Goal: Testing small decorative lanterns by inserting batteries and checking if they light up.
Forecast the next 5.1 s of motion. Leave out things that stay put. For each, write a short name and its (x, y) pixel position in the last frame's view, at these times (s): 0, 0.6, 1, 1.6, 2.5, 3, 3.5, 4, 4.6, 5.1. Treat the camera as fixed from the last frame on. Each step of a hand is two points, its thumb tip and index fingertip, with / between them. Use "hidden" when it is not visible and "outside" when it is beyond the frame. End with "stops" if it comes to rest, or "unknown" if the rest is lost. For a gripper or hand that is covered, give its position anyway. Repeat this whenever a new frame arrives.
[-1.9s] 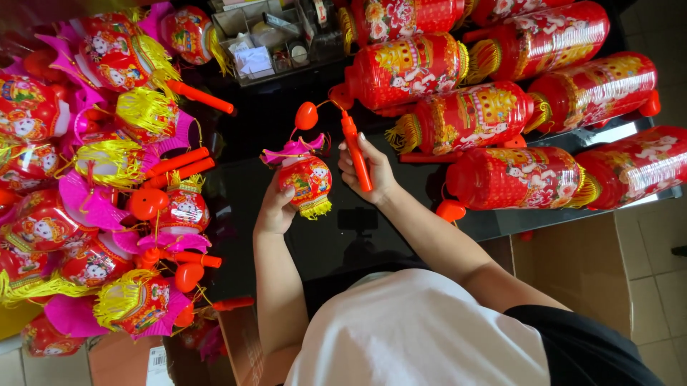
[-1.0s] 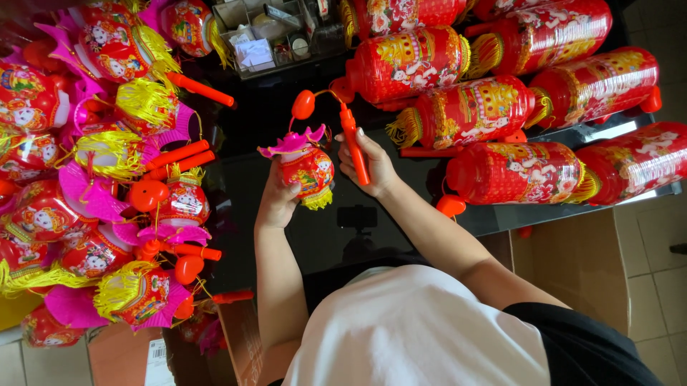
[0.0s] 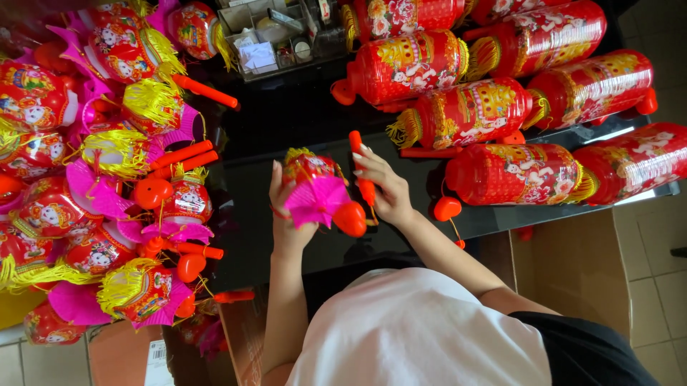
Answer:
small red lantern with pink top and yellow tassel: (311, 184) (320, 205) (308, 194) (242, 181) stops
orange-red lantern handle tube: (362, 168) (373, 177) (365, 177) (359, 170) (344, 168) (346, 165) (347, 163) (351, 159) stops
left hand: (326, 198)/(295, 181) (332, 224)/(297, 202) (311, 197)/(294, 192) (364, 176)/(354, 172) (327, 154)/(331, 144) (325, 151)/(327, 143) (326, 151)/(327, 143) (326, 149)/(326, 143) stops
right hand: (355, 183)/(354, 173) (367, 192)/(371, 175) (368, 157)/(352, 162) (359, 160)/(347, 151) (348, 180)/(349, 171) (354, 173)/(356, 175) (361, 163)/(358, 173) (376, 156)/(369, 143) (367, 160)/(371, 144) (360, 165)/(365, 148)

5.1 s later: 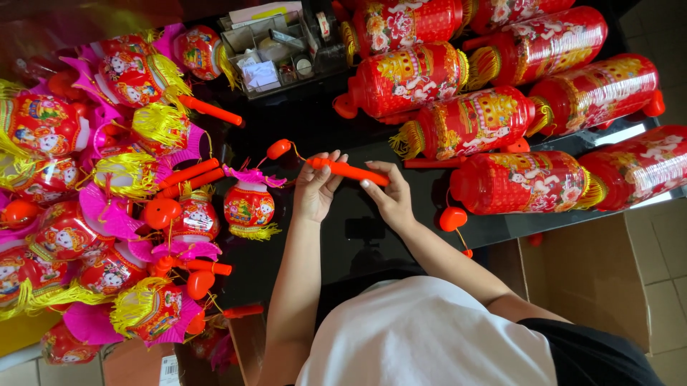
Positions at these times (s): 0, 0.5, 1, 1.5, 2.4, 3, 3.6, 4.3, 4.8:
orange-red lantern handle tube: (351, 172) (349, 168) (325, 192) (319, 203) (353, 150) (346, 195) (348, 237) (336, 142) (338, 164)
blue and white AA battery: hidden hidden hidden hidden (323, 193) (316, 181) (313, 180) (334, 163) (350, 149)
blue and white AA battery: hidden hidden hidden hidden (316, 192) (312, 181) (310, 182) (328, 171) (342, 162)
left hand: (329, 166)/(326, 155) (323, 164)/(322, 154) (306, 154)/(315, 150) (307, 155)/(316, 150) (321, 157)/(329, 153) (309, 154)/(316, 150) (303, 155)/(314, 148) (318, 145)/(316, 138) (297, 155)/(303, 140)
right hand: (364, 179)/(369, 162) (365, 176)/(370, 165) (334, 212)/(329, 215) (314, 224)/(313, 220) (359, 131)/(352, 126) (336, 211)/(339, 174) (342, 238)/(350, 228) (343, 146)/(343, 136) (341, 184)/(343, 173)

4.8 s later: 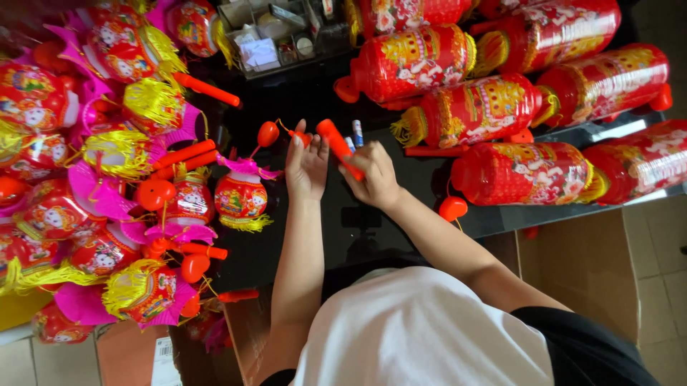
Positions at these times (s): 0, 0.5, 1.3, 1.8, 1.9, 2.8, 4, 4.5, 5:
orange-red lantern handle tube: (339, 148) (332, 161) (332, 153) stops
left hand: (297, 138)/(303, 122) (287, 132)/(298, 124) (302, 133)/(308, 124) (310, 134)/(307, 123) (311, 134)/(306, 121) (318, 137)/(312, 120) stops

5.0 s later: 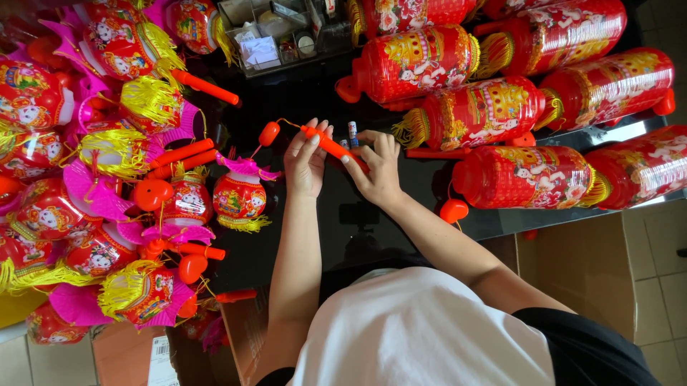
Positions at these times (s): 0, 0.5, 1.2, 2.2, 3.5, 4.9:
small red lantern with pink top and yellow tassel: (239, 196) (239, 196) (239, 196) (302, 225) hidden hidden
orange-red lantern handle tube: (337, 150) (337, 149) (333, 150) (339, 175) hidden hidden
small red lantern with pink top and yellow tassel: (140, 292) (140, 292) (140, 292) (140, 292) (142, 286) (107, 326)
left hand: (319, 137)/(314, 121) (320, 137)/(315, 121) (320, 144)/(313, 121) (315, 259)/(231, 219) (181, 283)/(105, 326) (124, 302)/(45, 357)
right hand: (342, 157)/(352, 157) (344, 155)/(353, 151) (349, 158)/(352, 164) (360, 177)/(339, 207) (197, 243)/(199, 213) (252, 240)/(246, 214)

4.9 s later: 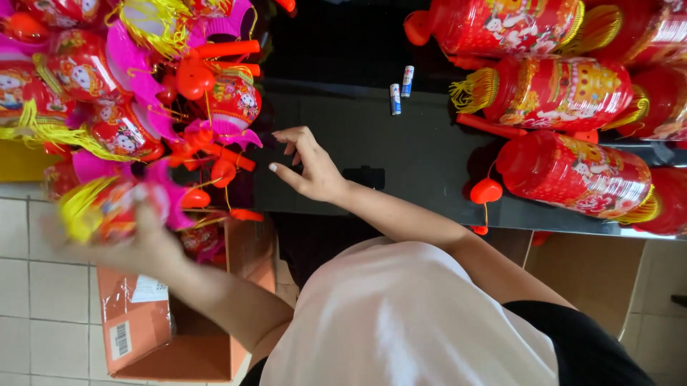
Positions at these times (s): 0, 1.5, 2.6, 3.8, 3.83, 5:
small red lantern with pink top and yellow tassel: (113, 210) (127, 306) (325, 145) (321, 126) (317, 124) (329, 122)
left hand: (135, 190)/(48, 220) (144, 299)/(57, 330) (346, 216)/(277, 136) (365, 152)/(338, 124) (360, 150)/(337, 131) (363, 151)/(336, 155)
right hand: (275, 166)/(276, 138) (231, 238)/(232, 241) (361, 172)/(370, 138) (383, 144)/(380, 118) (385, 142)/(380, 121) (430, 103)/(403, 109)

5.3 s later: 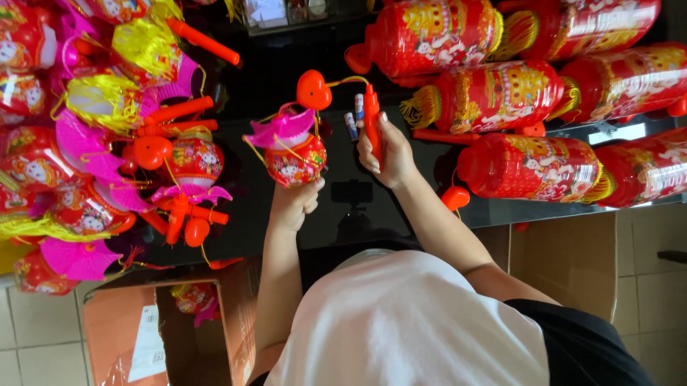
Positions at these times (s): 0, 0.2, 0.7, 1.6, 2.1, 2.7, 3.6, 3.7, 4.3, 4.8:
small red lantern with pink top and yellow tassel: (294, 155) (294, 152) (293, 129) (286, 156) (314, 157) (309, 153) (313, 159) (308, 163) (268, 157) (272, 165)
left hand: (326, 176)/(303, 186) (284, 169)/(293, 188) (310, 161)/(325, 164) (297, 172)/(288, 156) (306, 181)/(306, 145) (308, 170)/(296, 138) (306, 176)/(295, 140) (303, 172)/(292, 143) (253, 161)/(246, 145) (284, 171)/(252, 155)
right hand: (385, 114)/(359, 123) (381, 117)/(358, 118) (355, 140)/(328, 146) (376, 137)/(351, 149) (381, 139)/(352, 150) (387, 140)/(358, 147) (379, 160)/(350, 171) (375, 162)/(345, 175) (372, 131)/(353, 126) (369, 127)/(352, 139)

